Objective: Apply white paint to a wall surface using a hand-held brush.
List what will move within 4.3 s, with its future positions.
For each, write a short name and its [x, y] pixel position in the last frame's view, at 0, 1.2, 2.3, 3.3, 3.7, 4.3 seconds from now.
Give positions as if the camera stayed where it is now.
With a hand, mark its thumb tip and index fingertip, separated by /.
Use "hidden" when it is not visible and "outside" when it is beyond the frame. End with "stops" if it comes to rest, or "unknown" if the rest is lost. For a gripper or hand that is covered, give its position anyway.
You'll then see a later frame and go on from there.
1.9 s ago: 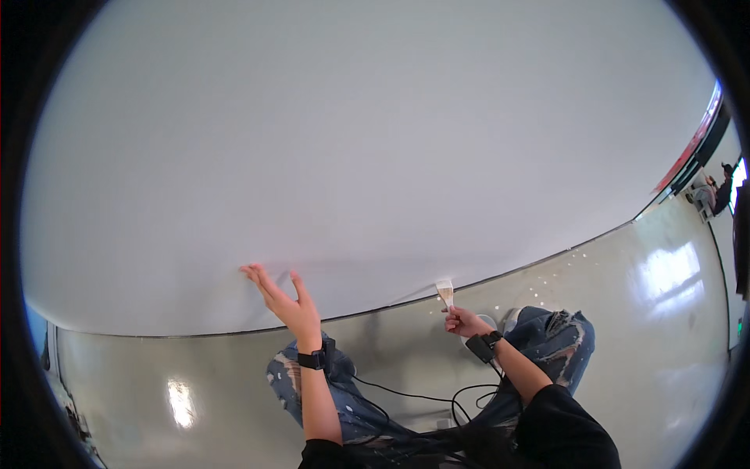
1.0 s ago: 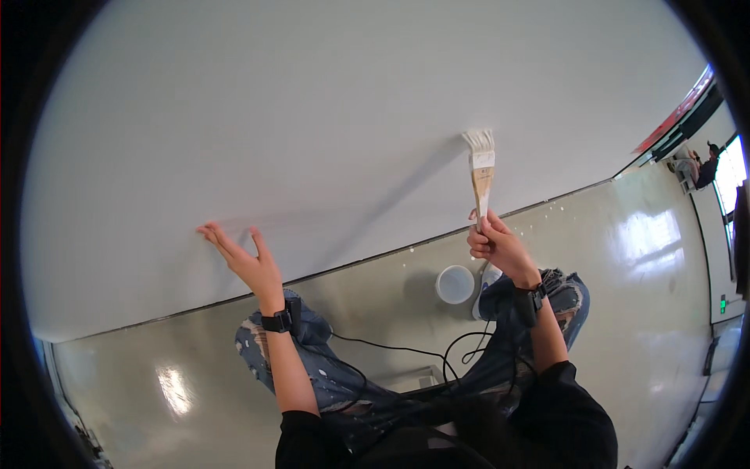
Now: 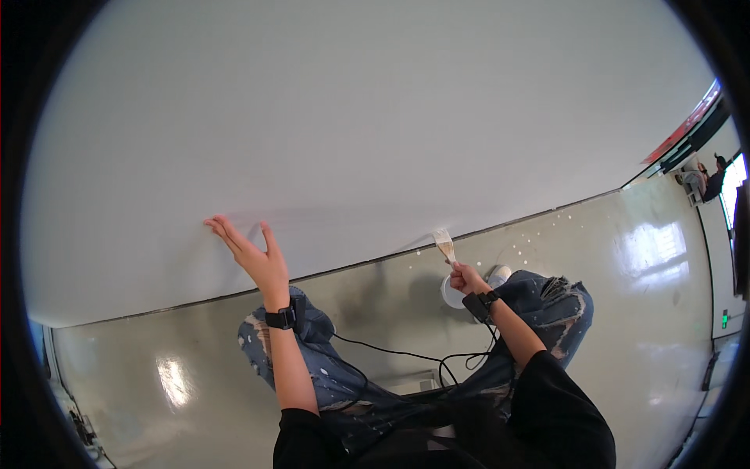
wooden-handled paintbrush: [446, 249] [458, 255] [507, 185] [462, 225] [513, 161] [455, 210]
right hand: [453, 261]/[446, 263] [467, 263]/[457, 269] [509, 217]/[492, 212] [477, 239]/[464, 242] [529, 208]/[502, 200] [467, 238]/[454, 244]

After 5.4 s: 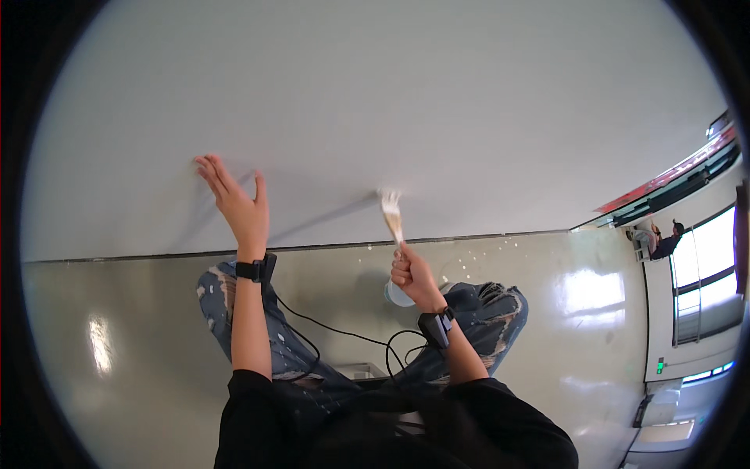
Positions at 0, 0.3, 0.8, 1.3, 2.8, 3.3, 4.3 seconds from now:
wooden-handled paintbrush: [393, 219] [376, 215] [457, 146] [374, 242] [346, 248] [432, 186] [430, 210]
right hand: [406, 240]/[403, 259] [393, 250]/[389, 273] [457, 182]/[440, 201] [384, 263]/[382, 281] [360, 273]/[350, 277] [428, 202]/[415, 207] [429, 227]/[412, 228]

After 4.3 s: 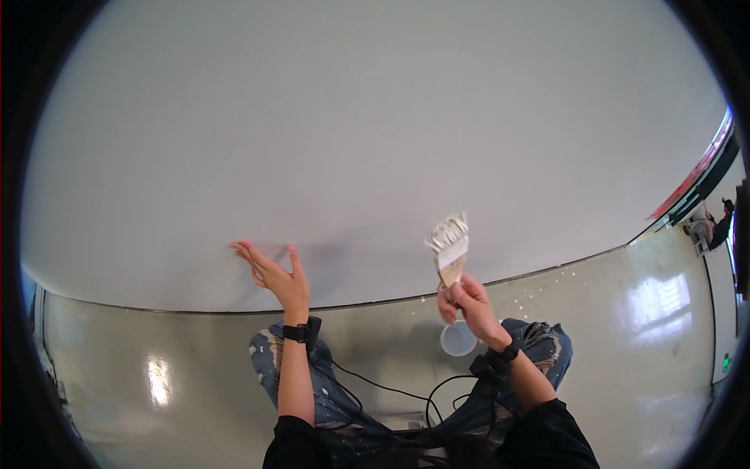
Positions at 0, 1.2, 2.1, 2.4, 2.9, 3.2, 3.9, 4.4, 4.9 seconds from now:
wooden-handled paintbrush: [451, 264] [463, 262] [448, 310] [435, 293] [477, 242] [469, 256] [428, 291] [460, 245] [414, 312]
right hand: [451, 281]/[437, 284] [465, 278]/[458, 291] [449, 310]/[449, 322] [443, 304]/[444, 319] [477, 258]/[467, 272] [466, 270]/[458, 284] [432, 309]/[428, 323] [461, 264]/[450, 274] [421, 322]/[421, 332]

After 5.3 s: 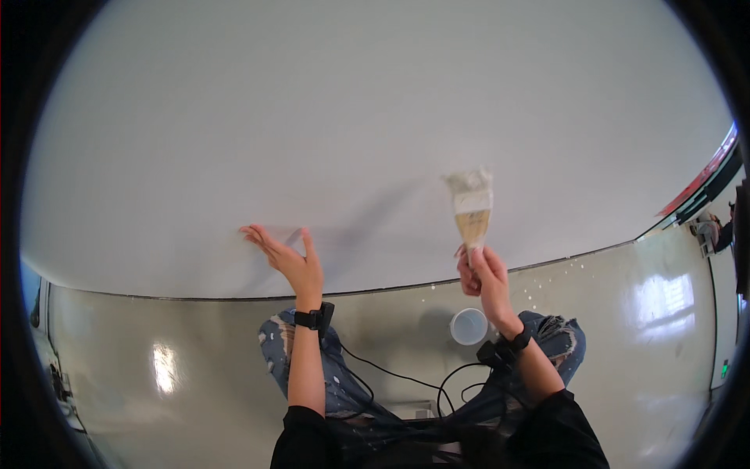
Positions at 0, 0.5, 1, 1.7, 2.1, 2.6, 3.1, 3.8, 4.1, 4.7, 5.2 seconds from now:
wooden-handled paintbrush: [472, 220] [459, 238] [440, 269] [425, 193] [422, 270] [407, 215] [405, 222] [379, 228] [380, 197] [396, 262] [393, 208]
left hand: [306, 229]/[254, 223] [310, 227]/[256, 219] [309, 226]/[257, 220] [313, 228]/[268, 220] [318, 231]/[272, 221] [322, 235]/[276, 223] [318, 238]/[272, 226] [317, 237]/[279, 219] [326, 237]/[297, 212] stops
right hand: [471, 251]/[457, 261] [459, 262]/[451, 273] [444, 284]/[441, 298] [426, 216]/[418, 235] [423, 282]/[418, 299] [411, 236]/[403, 258] [407, 238]/[399, 260] [385, 248]/[381, 275] [382, 216]/[377, 242] [398, 277]/[400, 296] [395, 225]/[391, 253]

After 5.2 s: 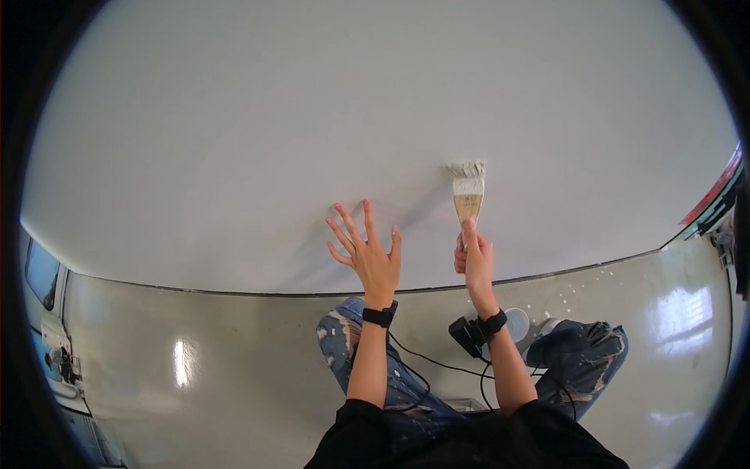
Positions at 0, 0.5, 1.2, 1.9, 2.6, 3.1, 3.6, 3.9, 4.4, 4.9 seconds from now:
wooden-handled paintbrush: [468, 203] [450, 282] [476, 179] [459, 271] [431, 221] [436, 260] [438, 205] [434, 233] [426, 274] [411, 251]
left hand: [394, 229]/[364, 201] [393, 229]/[367, 200] [387, 229]/[364, 201] [387, 229]/[365, 201] [368, 226]/[333, 204] unknown
right hand: [470, 220]/[462, 248] [452, 288]/[452, 310] [480, 207]/[475, 209] [453, 284]/[446, 298] [434, 235]/[420, 254] [438, 274]/[424, 291] [443, 218]/[426, 233] [438, 245]/[423, 257] [431, 288]/[426, 310] [415, 262]/[407, 285]

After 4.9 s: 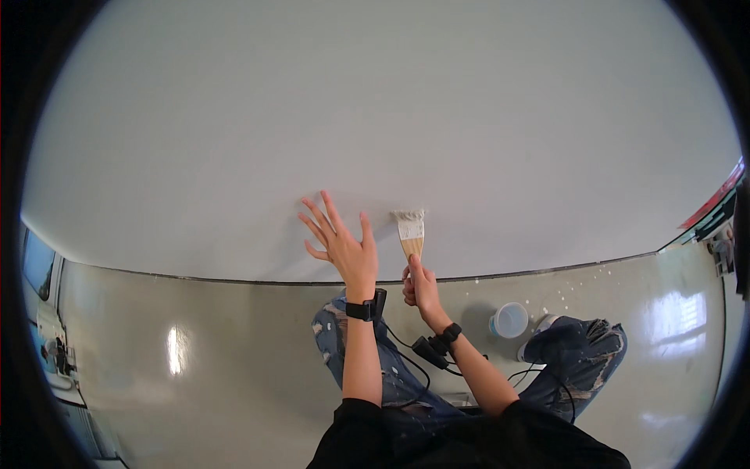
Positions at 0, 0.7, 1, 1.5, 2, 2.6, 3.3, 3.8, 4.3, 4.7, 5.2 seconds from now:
wooden-handled paintbrush: [411, 243] [441, 232] [431, 238] [428, 274] [439, 233] [430, 267] [484, 222] [458, 245] [453, 277] [474, 225] [463, 224]
right hand: [415, 255]/[407, 278] [448, 254]/[434, 270] [433, 253]/[426, 271] [435, 283]/[428, 303] [446, 251]/[445, 252] [434, 279]/[425, 284] [483, 239]/[467, 253] [460, 256]/[449, 271] [458, 287]/[452, 304] [479, 239]/[466, 263] [467, 236]/[459, 257]

